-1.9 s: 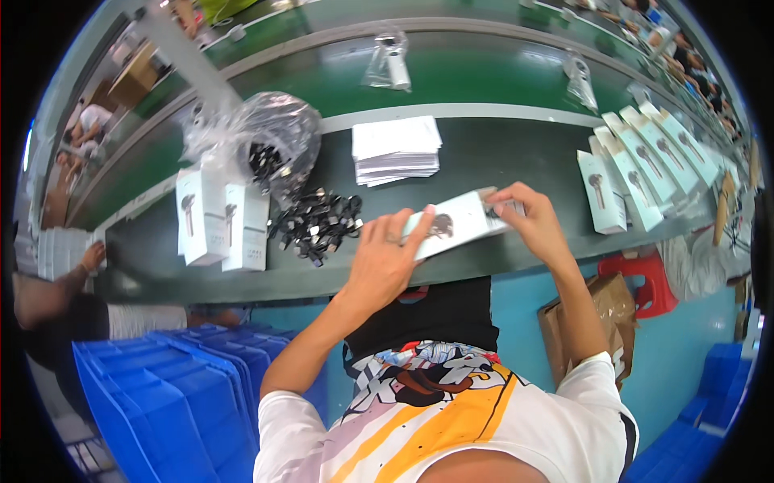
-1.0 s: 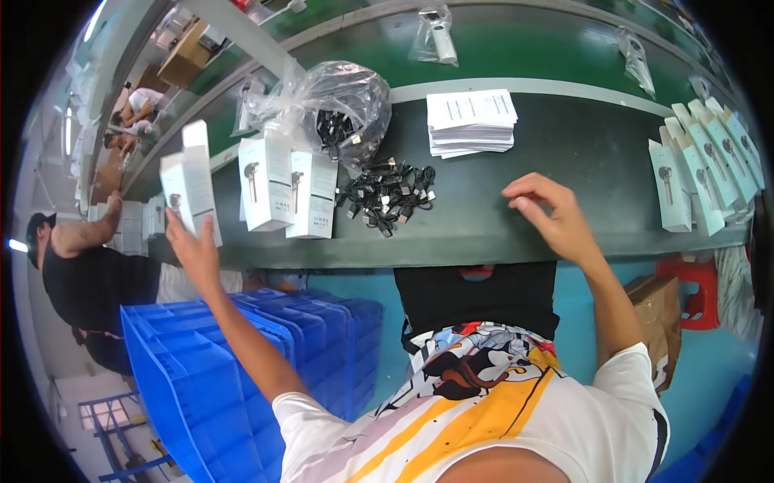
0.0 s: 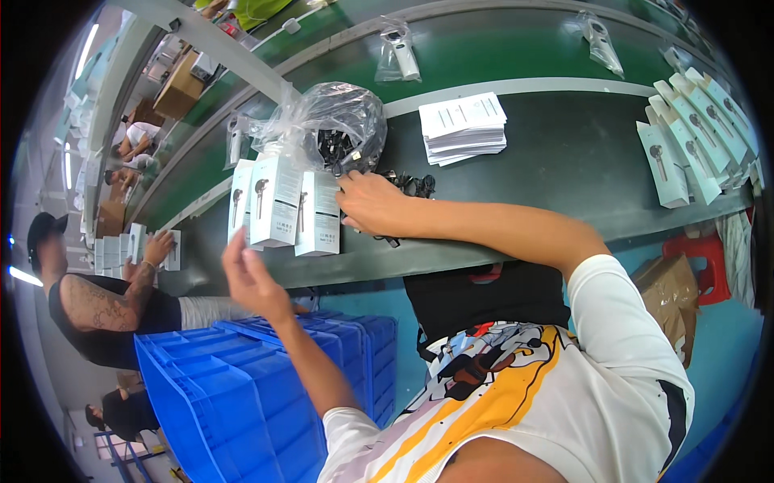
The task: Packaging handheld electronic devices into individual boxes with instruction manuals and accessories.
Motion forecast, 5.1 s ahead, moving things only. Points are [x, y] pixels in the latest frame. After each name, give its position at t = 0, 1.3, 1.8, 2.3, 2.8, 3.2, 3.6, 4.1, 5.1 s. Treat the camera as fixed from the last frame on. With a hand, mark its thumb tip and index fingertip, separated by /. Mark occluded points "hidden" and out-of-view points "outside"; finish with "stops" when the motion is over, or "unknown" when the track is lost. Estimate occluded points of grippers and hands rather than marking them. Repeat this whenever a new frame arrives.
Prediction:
coiled black USB cable: hidden [467, 130] [522, 113] [510, 115] [503, 115] [499, 116] [527, 101] [506, 192] [498, 208]
white instruction leaflet: [461, 115] [461, 115] [461, 115] [461, 115] [462, 117] [463, 113] [439, 84] [500, 200] [489, 208]
left hand: [244, 250]/[238, 232] [412, 177]/[403, 145] [452, 140]/[445, 103] [448, 139]/[440, 107] [449, 137]/[445, 121] [451, 125]/[444, 121] [425, 104]/[423, 105] [487, 213]/[488, 207] [483, 220]/[480, 184]
right hand: [359, 215]/[353, 203] [471, 141]/[446, 117] [524, 126]/[515, 109] [517, 125]/[509, 111] [512, 120]/[506, 115] [512, 121]/[505, 116] [536, 110]/[527, 100] [511, 196]/[509, 189] [506, 214]/[498, 196]

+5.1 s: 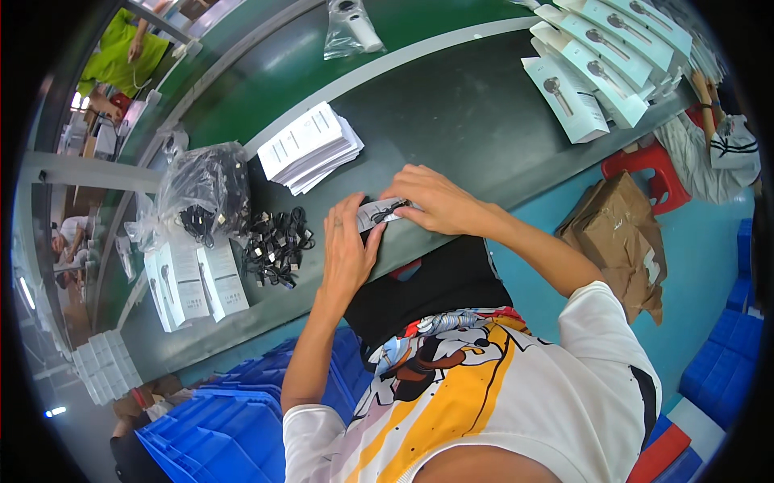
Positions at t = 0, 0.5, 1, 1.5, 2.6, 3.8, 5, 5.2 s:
pale green product box: hidden hidden hidden hidden hidden [374, 257] [327, 300] [265, 314]
coiled black USB cable: [389, 211] [614, 118] hidden hidden hidden [424, 171] hidden hidden
white instruction leaflet: [380, 214] [586, 96] [695, 113] hidden [687, 51] [391, 179] hidden hidden
left hand: [380, 227]/[360, 194] [420, 188]/[409, 139] [520, 200]/[519, 145] [518, 198]/[522, 150] outside [369, 208]/[389, 181] [342, 319]/[309, 279] [299, 341]/[247, 313]
right hand: [401, 214]/[386, 198] [610, 130]/[612, 116] [695, 121]/[699, 123] [646, 82]/[646, 77] [690, 68]/[688, 63] [437, 182]/[424, 167] [365, 272]/[350, 272] [331, 250]/[307, 234]

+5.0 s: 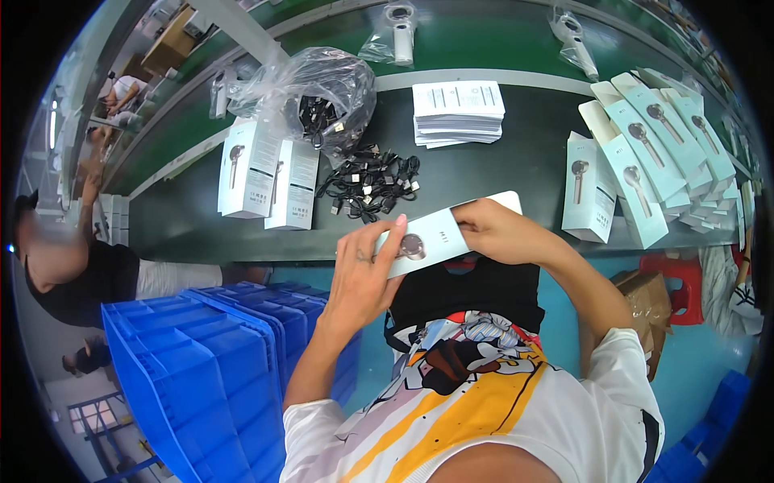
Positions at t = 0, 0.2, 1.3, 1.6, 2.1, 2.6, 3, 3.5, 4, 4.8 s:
pale green product box: [423, 242] [358, 228] [207, 215] stops
pale green product box: hidden hidden [680, 86] [680, 86] [680, 86] [680, 86] [680, 86] [680, 86] [680, 86] [652, 73]
coiled black USB cable: hidden hidden hidden hidden [394, 173] [467, 132] [470, 94] [458, 83] [436, 140] [514, 164]
white instruction leaflet: [457, 99] [457, 99] [457, 99] [457, 99] [457, 99] [461, 97] [457, 98] [451, 99] [415, 144] [509, 163]
left hand: [400, 271]/[403, 217] [346, 274]/[315, 222] [225, 172]/[207, 148] [370, 136]/[371, 98] [435, 123]/[444, 87] [429, 110]/[427, 102] [436, 114]/[435, 109] [436, 99]/[431, 88] [407, 93]/[441, 107] [600, 62]/[605, 51]
right hand: [452, 236]/[434, 231] [444, 201]/[426, 176] [348, 184]/[346, 175] [351, 173]/[343, 161] [399, 181]/[402, 174] [473, 143]/[475, 134] [487, 97]/[490, 88] [476, 96]/[479, 87] [459, 148]/[466, 140] [522, 177]/[526, 176]

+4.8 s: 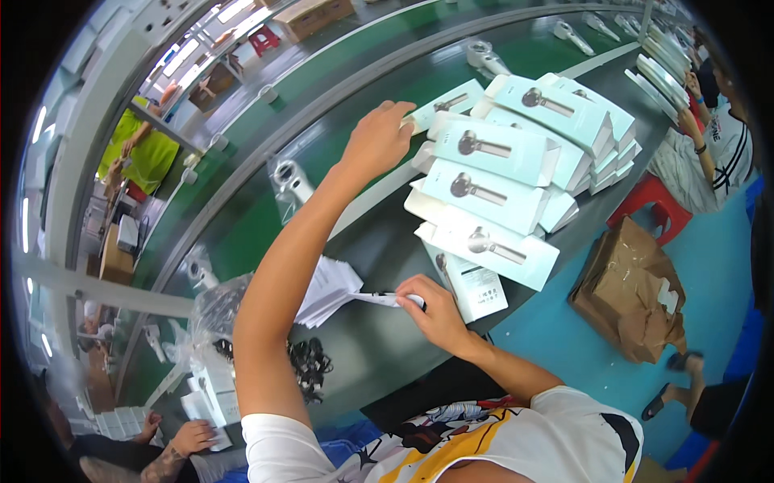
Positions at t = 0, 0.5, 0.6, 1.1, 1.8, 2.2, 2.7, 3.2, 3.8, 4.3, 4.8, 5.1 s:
pale green product box: [445, 105] [443, 107] [443, 106] [308, 133] [294, 369] [293, 372] [292, 373] [294, 371] [347, 368] [346, 363] [346, 375] [338, 391]
pale green product box: [490, 147] [464, 133] [464, 139] [459, 134] stops
coiled black USB cable: [387, 295] [386, 309] [386, 309] [402, 306] [384, 345] [375, 340] [376, 354] [371, 350] [420, 320] [406, 331] hidden hidden
white instruction leaflet: [380, 299] [374, 310] [374, 311] [384, 309] [369, 353] [364, 346] [360, 362] [355, 356] [406, 331] [399, 339] hidden hidden
left hand: [410, 128]/[411, 108] [436, 127]/[447, 100] [432, 130]/[445, 101] [320, 136]/[286, 128] [304, 373]/[304, 353] [307, 375]/[306, 359] [299, 381]/[300, 360] [299, 384]/[301, 362] [374, 384]/[333, 345] [366, 378]/[338, 339] [365, 386]/[339, 351] [343, 396]/[325, 366]
right hand: [401, 301]/[403, 297] [401, 315]/[402, 310] [401, 315]/[401, 310] [418, 313]/[417, 308] [412, 340]/[403, 340] [400, 340]/[391, 340] [398, 350]/[391, 349] [397, 352]/[388, 354] [440, 324]/[436, 322] [428, 328]/[424, 327] [403, 349]/[390, 346] [380, 380]/[368, 377]

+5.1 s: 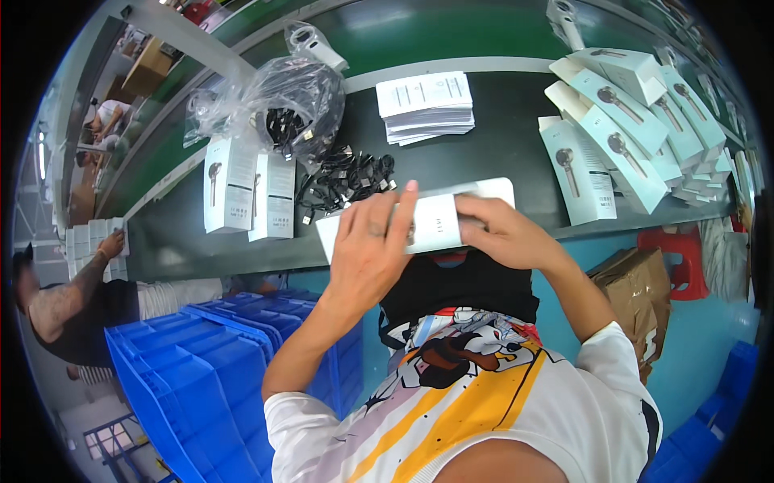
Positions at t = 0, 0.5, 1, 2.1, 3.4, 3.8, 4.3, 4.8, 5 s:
pale green product box: [399, 227] [151, 251] [204, 235] hidden hidden hidden hidden hidden hidden
pale green product box: [622, 69] [622, 69] [622, 69] [622, 69] [622, 69] [622, 69] [627, 68] [388, 180] [373, 196]
coiled black USB cable: hidden hidden hidden [494, 143] [422, 86] [468, 92] [474, 180] [537, 188] [503, 181]
white instruction leaflet: [422, 93] [422, 93] [422, 93] [422, 93] [420, 98] [451, 85] [448, 172] [513, 175] [479, 175]
left hand: [396, 238]/[412, 185] [166, 263]/[128, 267] [216, 233]/[190, 230] [407, 116]/[407, 93] [401, 95]/[400, 91] [464, 30]/outside [611, 83]/[652, 63] [329, 206]/[307, 179] [318, 220]/[305, 194]
right hand: [455, 233]/[437, 226] [325, 186]/[319, 178] [315, 184]/[307, 180] [497, 141]/[492, 120] [435, 96]/[434, 88] [478, 106]/[478, 100] [478, 189]/[479, 182] [550, 200]/[553, 192] [520, 190]/[519, 182]

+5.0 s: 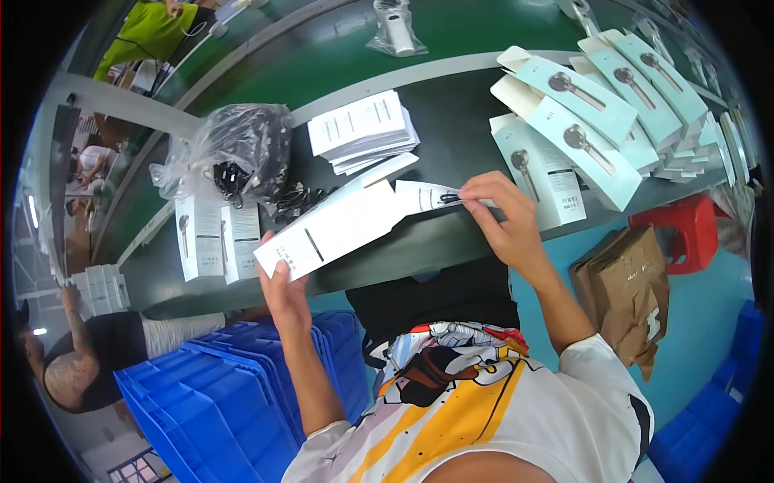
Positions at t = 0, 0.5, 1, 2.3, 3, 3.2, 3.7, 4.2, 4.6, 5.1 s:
pale green product box: [329, 229] [352, 239] [350, 263] [207, 314] [189, 275] stops
coiled black USB cable: hidden hidden hidden [296, 193] [403, 95] [426, 118] [411, 127] [378, 110] [354, 127] [415, 173]
white instruction leaflet: [356, 122] [356, 122] [356, 122] [356, 122] [356, 122] [356, 122] [365, 114] [362, 113] [353, 133] [405, 177]
left hand: [278, 263]/[267, 236] [286, 262]/[290, 231] [288, 281]/[306, 259] [203, 352]/[204, 335] [290, 205]/[274, 173] [341, 153]/[335, 116] [342, 142]/[336, 124] [335, 130]/[333, 125] [340, 136]/[339, 131] [382, 196]/[380, 190]
right hand: [472, 204]/[468, 197] [436, 228]/[424, 223] [401, 270]/[378, 263] [311, 207]/[309, 201] [423, 105]/[413, 93] [431, 125]/[420, 115] [430, 137]/[418, 124] [404, 116]/[396, 103] [374, 124]/[365, 117] [441, 170]/[430, 162]

